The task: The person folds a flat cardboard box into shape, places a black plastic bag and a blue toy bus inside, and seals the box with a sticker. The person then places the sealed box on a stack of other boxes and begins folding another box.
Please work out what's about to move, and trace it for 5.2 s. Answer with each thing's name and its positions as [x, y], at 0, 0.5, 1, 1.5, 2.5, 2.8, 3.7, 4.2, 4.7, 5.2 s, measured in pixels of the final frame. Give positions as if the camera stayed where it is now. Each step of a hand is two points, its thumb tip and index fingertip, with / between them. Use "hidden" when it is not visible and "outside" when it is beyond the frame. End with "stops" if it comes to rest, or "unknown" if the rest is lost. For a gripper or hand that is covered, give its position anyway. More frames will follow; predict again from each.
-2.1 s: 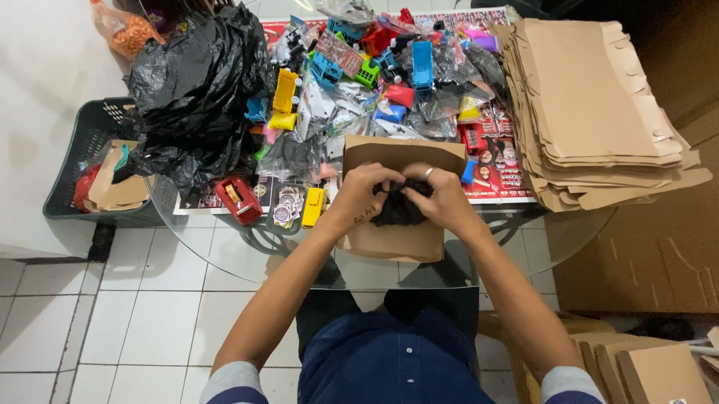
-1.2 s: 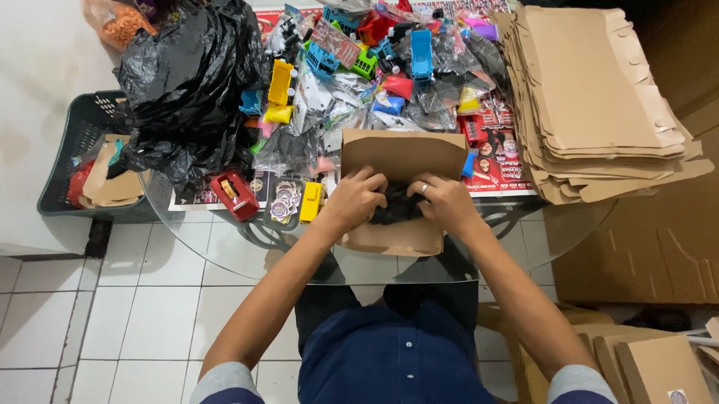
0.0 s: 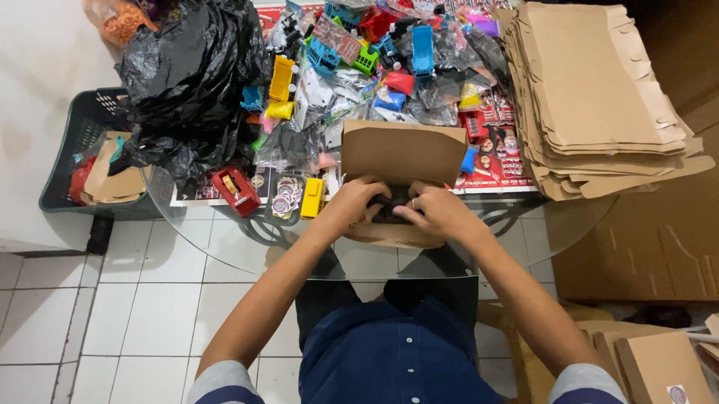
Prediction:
small round-logo sticker: hidden hidden hidden hidden hidden hidden [269, 201] [376, 211] [395, 208] [394, 207]
left hand: [379, 206]/[388, 193] [383, 209]/[381, 205] [375, 207]/[371, 197] [287, 203]/[290, 193] [287, 209]/[274, 206] [287, 210]/[273, 205] [278, 199]/[275, 197] [373, 209]/[372, 208] [391, 200]/[390, 201] [360, 166]/[343, 147]
right hand: [401, 217]/[411, 215] [404, 214]/[415, 229] [408, 218]/[411, 219] [438, 203]/[436, 203] [450, 229]/[446, 226] [448, 230]/[443, 228] [445, 229]/[441, 226] [409, 217]/[411, 204] [403, 210]/[403, 213] [459, 180]/[472, 180]

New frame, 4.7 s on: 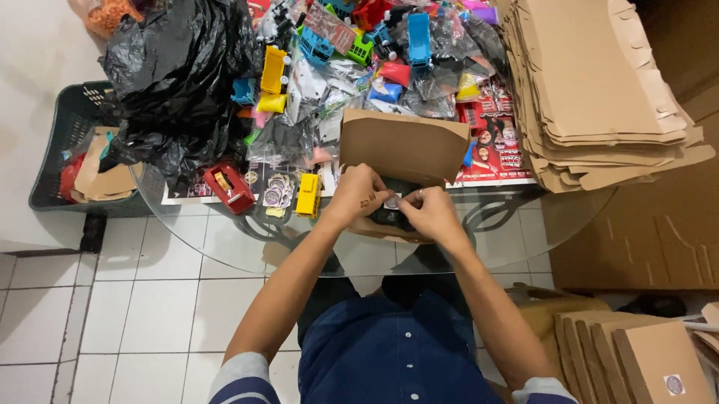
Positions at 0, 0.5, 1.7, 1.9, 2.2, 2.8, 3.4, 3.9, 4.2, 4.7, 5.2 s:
brown cardboard box with round label: [401, 176] [401, 176] [391, 204] [393, 200] [395, 193] stops
left hand: [388, 193]/[387, 194] [355, 159]/[337, 140] [341, 228]/[344, 182] [349, 217]/[339, 179] [349, 193]/[338, 167] [359, 210]/[359, 170] [375, 194]/[390, 179] [230, 195]/[229, 194] [233, 194]/[238, 198] [232, 197]/[241, 200] [236, 201]/[246, 204]
right hand: [400, 203]/[400, 206] [458, 172]/[470, 172] [438, 233]/[433, 200] [442, 223]/[443, 188] [440, 214]/[445, 169] [424, 218]/[427, 178] [422, 201]/[413, 182] [419, 210]/[413, 196] stops

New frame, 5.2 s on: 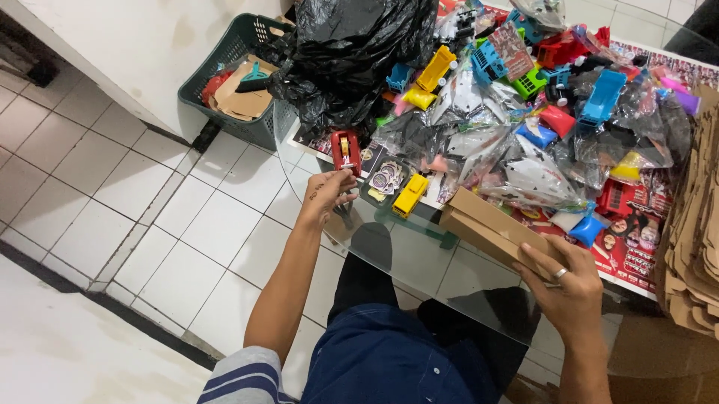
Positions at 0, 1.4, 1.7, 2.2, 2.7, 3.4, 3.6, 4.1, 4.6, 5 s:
brown cardboard box with round label: [502, 233] [503, 232] [510, 235] [511, 239] [517, 247] outside outside outside outside outside
left hand: [351, 168]/[355, 175] [460, 225]/[451, 212] [503, 241]/[499, 231] [507, 240]/[504, 229] [512, 274]/[498, 248] outside outside outside outside outside
right hand: [521, 267]/[526, 246] [520, 263]/[527, 246] [521, 264]/[526, 250] [522, 268]/[526, 253] [538, 274]/[541, 266] outside outside outside outside outside

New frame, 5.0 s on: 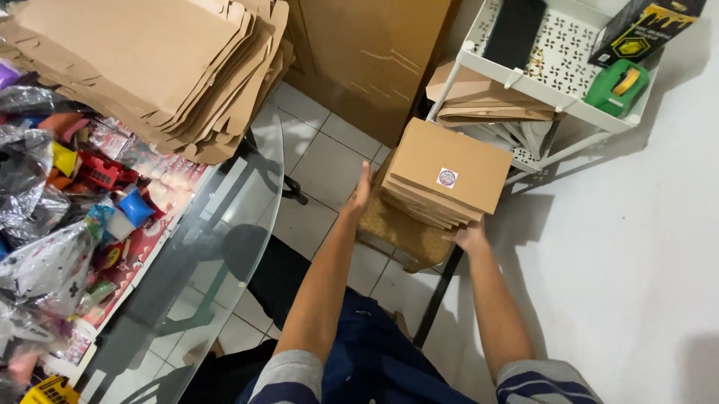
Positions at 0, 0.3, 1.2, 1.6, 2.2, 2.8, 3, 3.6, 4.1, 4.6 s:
flat cardboard box blank: [129, 43] [129, 43] [129, 43] [129, 43] [129, 43] [129, 43] [129, 43] [129, 43] [108, 29] [93, 30]
left hand: [369, 158]/[373, 168] [381, 179]/[375, 188] [367, 193]/[360, 200] [358, 188]/[349, 195] [355, 193]/[346, 197] [364, 221]/[347, 229] [280, 227]/[279, 240] [121, 345]/[142, 334] [120, 334]/[139, 333] [118, 332]/[138, 333]
right hand: [475, 192]/[465, 210] [463, 207]/[456, 216] [446, 217]/[459, 228] [438, 199]/[449, 214] [438, 203]/[447, 217] [527, 153]/[534, 143] [284, 118]/[283, 115] [129, 111]/[148, 95] [141, 103]/[150, 99] [126, 111]/[137, 98]

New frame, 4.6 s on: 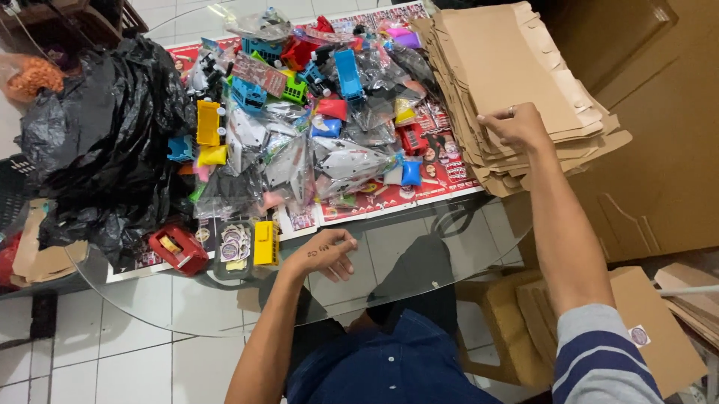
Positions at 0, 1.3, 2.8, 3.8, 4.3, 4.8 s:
flat cardboard box blank: [515, 70] [439, 167] [415, 124] [368, 212] [363, 222] [370, 224]
left hand: [357, 243]/[356, 252] [348, 208]/[356, 216] [128, 215]/[78, 195] [408, 184]/[401, 209] [410, 205]/[406, 212] [329, 161]/[326, 143]
right hand: [480, 122]/[485, 118] [399, 238]/[406, 239] [467, 108]/[461, 96] [432, 229]/[412, 207] [428, 225]/[425, 209] [430, 232]/[429, 218]

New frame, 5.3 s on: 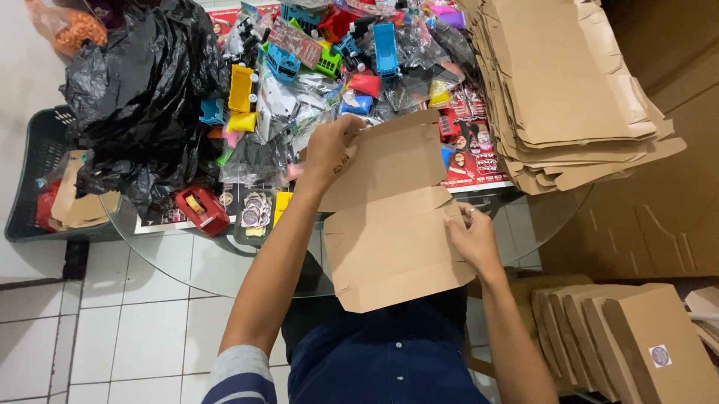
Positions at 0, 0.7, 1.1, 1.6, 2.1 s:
flat cardboard box blank: [391, 209] [397, 214] [399, 214] [399, 215] [406, 182]
left hand: [355, 141]/[364, 127] [367, 145]/[376, 146] [380, 150]/[384, 140] [386, 151]/[388, 149] [388, 100]/[380, 88]
right hand: [445, 221]/[448, 206] [387, 148]/[390, 146] [388, 146]/[394, 144] [396, 151]/[400, 151] [520, 173]/[529, 155]

